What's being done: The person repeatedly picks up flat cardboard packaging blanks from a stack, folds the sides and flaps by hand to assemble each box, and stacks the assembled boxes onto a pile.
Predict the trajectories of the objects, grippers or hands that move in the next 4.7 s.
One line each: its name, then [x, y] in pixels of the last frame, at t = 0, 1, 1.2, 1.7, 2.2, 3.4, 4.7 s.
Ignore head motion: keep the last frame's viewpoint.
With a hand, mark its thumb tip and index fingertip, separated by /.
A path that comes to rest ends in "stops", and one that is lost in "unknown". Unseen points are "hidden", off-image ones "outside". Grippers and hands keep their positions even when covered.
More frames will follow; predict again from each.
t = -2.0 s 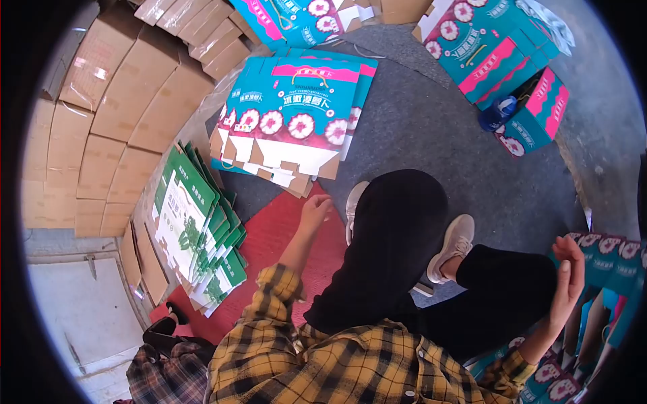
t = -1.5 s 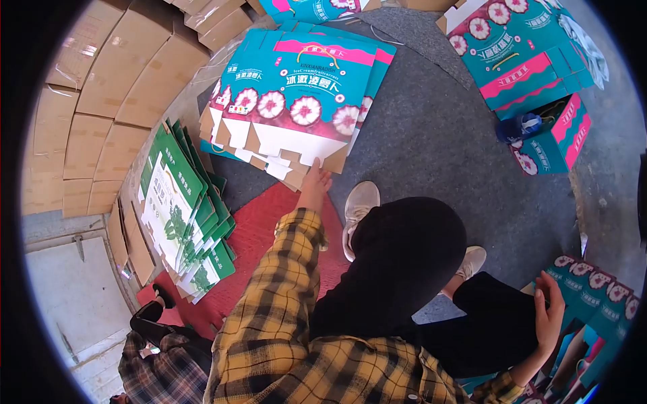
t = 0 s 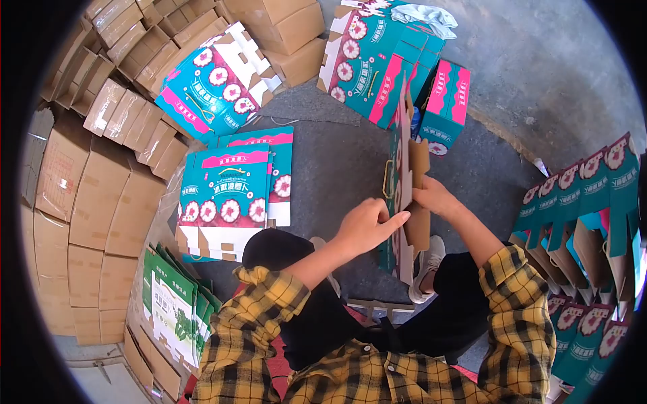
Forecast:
teal and pink cardboard box: [404, 187] [414, 199] [412, 198] [414, 199] [417, 190] [403, 210] [395, 202]
left hand: [403, 217]/[387, 212] [380, 246]/[394, 221] [387, 254]/[398, 225] [396, 256]/[399, 227] [402, 250]/[398, 218] [360, 226]/[357, 211] [355, 209]/[341, 186]
right hand: [403, 189]/[403, 182] [433, 168]/[431, 173] [432, 170]/[432, 177] [435, 171]/[433, 173] [436, 170]/[433, 170] [462, 182]/[457, 193] [447, 185]/[447, 174]

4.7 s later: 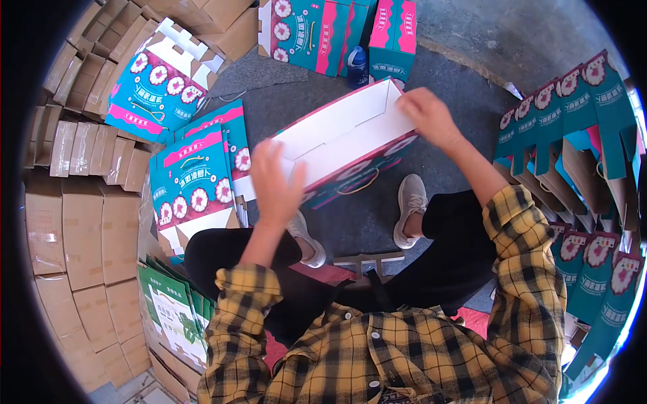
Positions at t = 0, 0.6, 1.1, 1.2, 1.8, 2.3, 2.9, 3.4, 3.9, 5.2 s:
teal and pink cardboard box: [342, 144] [357, 182] [339, 101] [353, 138] [364, 156] [367, 155] [374, 159] [370, 158] [368, 160] [397, 145]
left hand: [299, 162]/[277, 142] [279, 165]/[296, 175] [248, 152]/[266, 148] [256, 155]/[270, 152] [295, 148]/[297, 149] [326, 163]/[315, 153] [302, 163]/[298, 161] [304, 146]/[300, 151] [324, 175]/[299, 157] [346, 153]/[330, 140]
right hand: [399, 114]/[398, 103] [416, 110]/[412, 128] [443, 80]/[426, 83] [440, 89]/[426, 94] [421, 124]/[424, 130] [419, 133]/[415, 128] [417, 123]/[424, 115] [415, 151]/[411, 119] [423, 139]/[422, 111] [448, 154]/[453, 136]

